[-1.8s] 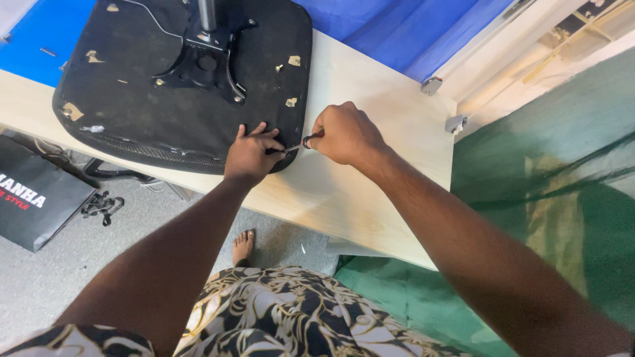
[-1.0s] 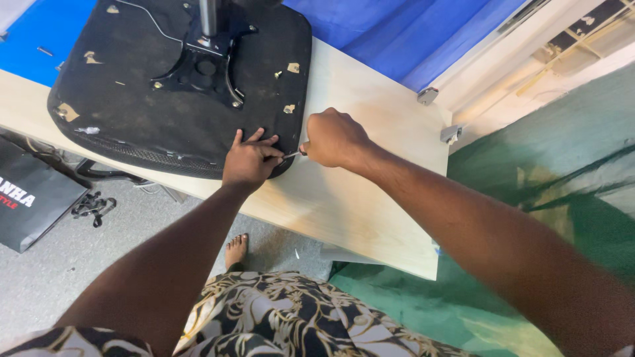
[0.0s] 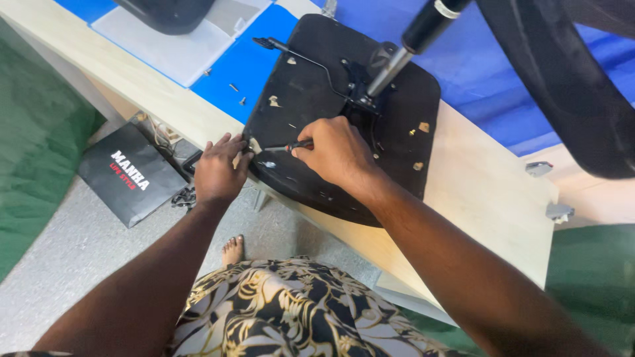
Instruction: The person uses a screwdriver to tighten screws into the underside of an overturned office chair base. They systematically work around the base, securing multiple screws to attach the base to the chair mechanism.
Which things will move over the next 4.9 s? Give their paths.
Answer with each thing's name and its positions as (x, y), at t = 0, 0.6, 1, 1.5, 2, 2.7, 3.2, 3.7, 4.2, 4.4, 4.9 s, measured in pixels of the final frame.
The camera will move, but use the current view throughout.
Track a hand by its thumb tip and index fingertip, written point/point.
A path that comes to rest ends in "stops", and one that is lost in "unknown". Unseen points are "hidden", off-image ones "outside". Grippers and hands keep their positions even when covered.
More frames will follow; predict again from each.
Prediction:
dark-handled screwdriver: (291, 147) (272, 157) (265, 162) (261, 163) (342, 137) (332, 131) (325, 130) (322, 129) (379, 146) (385, 148) (375, 152)
left hand: (250, 155)/(246, 143) (249, 166)/(250, 160) (248, 170)/(250, 161) (248, 171)/(250, 163) (305, 145)/(303, 137) (307, 138)/(307, 134) (307, 137)/(306, 134) (306, 137)/(306, 132) (317, 144)/(317, 141) (336, 148)/(335, 146) (343, 153)/(343, 153)
right hand: (292, 150)/(301, 137) (277, 160)/(286, 152) (273, 165)/(288, 162) (266, 161)/(285, 153) (349, 143)/(355, 133) (338, 134)/(344, 125) (335, 137)/(345, 131) (331, 126)/(349, 121) (382, 154)/(387, 147) (387, 155)/(394, 146) (380, 161)/(381, 154)

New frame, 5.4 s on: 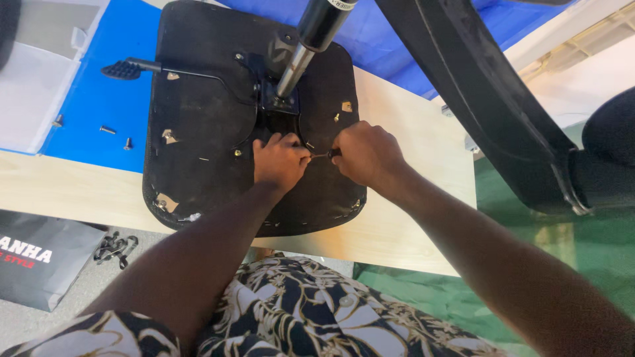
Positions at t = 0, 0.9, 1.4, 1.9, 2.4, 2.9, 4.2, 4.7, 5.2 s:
dark-handled screwdriver: (328, 154) (328, 152) (353, 128) (321, 104) stops
left hand: (307, 160)/(305, 157) (305, 169)/(309, 155) (300, 179)/(305, 163) (292, 172)/(292, 161) (293, 114)/(285, 57) (294, 157)/(257, 113) (288, 139)/(287, 92) (289, 140)/(283, 90) (285, 143)/(276, 95)
right hand: (337, 161)/(340, 155) (334, 152)/(354, 159) (352, 146)/(358, 134) (323, 107)/(343, 88) (298, 94)/(327, 59) (303, 48)/(309, 49) (301, 116)/(331, 88) (299, 124)/(332, 93) (301, 125)/(334, 94)

